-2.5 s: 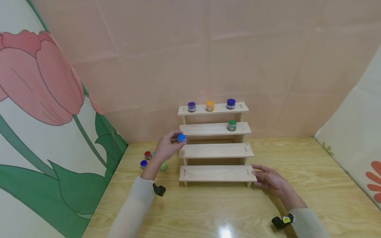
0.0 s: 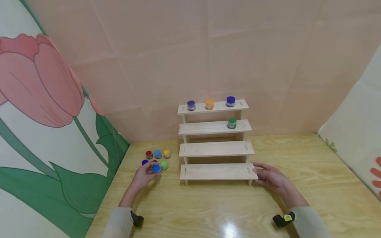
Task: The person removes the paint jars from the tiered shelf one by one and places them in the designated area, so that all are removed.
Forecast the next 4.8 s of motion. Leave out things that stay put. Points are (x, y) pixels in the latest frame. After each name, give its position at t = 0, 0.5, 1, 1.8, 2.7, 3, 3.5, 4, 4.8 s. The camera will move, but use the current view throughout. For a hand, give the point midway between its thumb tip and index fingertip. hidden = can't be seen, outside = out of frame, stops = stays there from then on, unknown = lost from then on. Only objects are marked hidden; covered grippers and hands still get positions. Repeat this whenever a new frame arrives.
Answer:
left hand: (165, 169) (166, 173) (168, 176) (168, 161) (198, 140) (207, 135) (219, 127) (231, 124) (242, 121)

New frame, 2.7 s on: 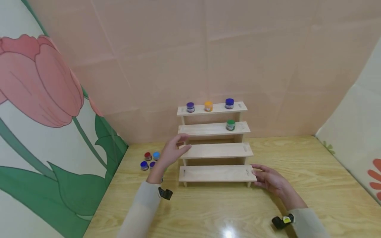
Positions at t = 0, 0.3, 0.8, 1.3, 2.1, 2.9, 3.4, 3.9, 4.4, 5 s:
dark green-lidded paint jar: (230, 125) (230, 125) (230, 125) (230, 125) (231, 125) (231, 124) (226, 127) (217, 133) (204, 138) (192, 143)
left hand: (197, 141) (206, 136) (218, 128) (229, 125) (240, 122) (241, 123) (237, 127) (228, 132) (214, 137) (202, 142)

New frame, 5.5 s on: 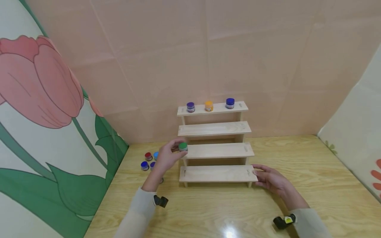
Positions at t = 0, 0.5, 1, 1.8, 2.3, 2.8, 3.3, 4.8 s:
dark green-lidded paint jar: (183, 147) (173, 151) (165, 156) (153, 163) (147, 167) (148, 171) (147, 175) (146, 177)
left hand: (193, 147) (183, 150) (175, 155) (162, 162) (156, 166) (157, 170) (155, 174) (155, 150)

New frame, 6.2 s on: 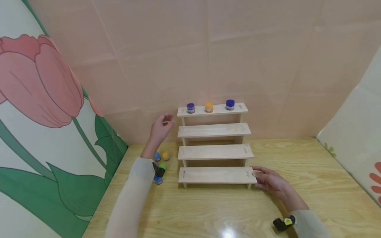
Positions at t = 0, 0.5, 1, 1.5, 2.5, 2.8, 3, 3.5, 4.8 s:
purple-lidded paint jar: (190, 108) (190, 108) (191, 108) (191, 108) (181, 117) (176, 123) (172, 126) (162, 137) (140, 161)
left hand: (180, 118) (190, 108) (197, 107) (199, 107) (190, 116) (185, 122) (181, 126) (171, 136) (149, 159)

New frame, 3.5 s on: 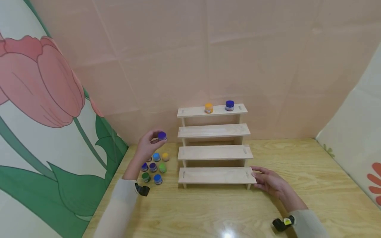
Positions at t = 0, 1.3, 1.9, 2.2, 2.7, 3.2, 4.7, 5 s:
purple-lidded paint jar: (162, 137) (140, 161) (135, 168) (136, 172) (137, 175) (137, 176) hidden hidden
left hand: (171, 136) (149, 160) (144, 167) (144, 170) (145, 174) (146, 175) (177, 125) (187, 118)

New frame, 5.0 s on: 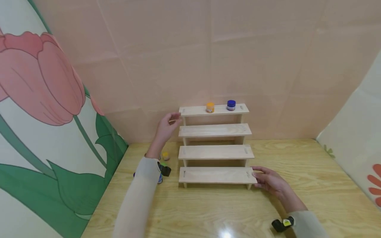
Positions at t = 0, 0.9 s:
left hand: (188, 117) (213, 105)

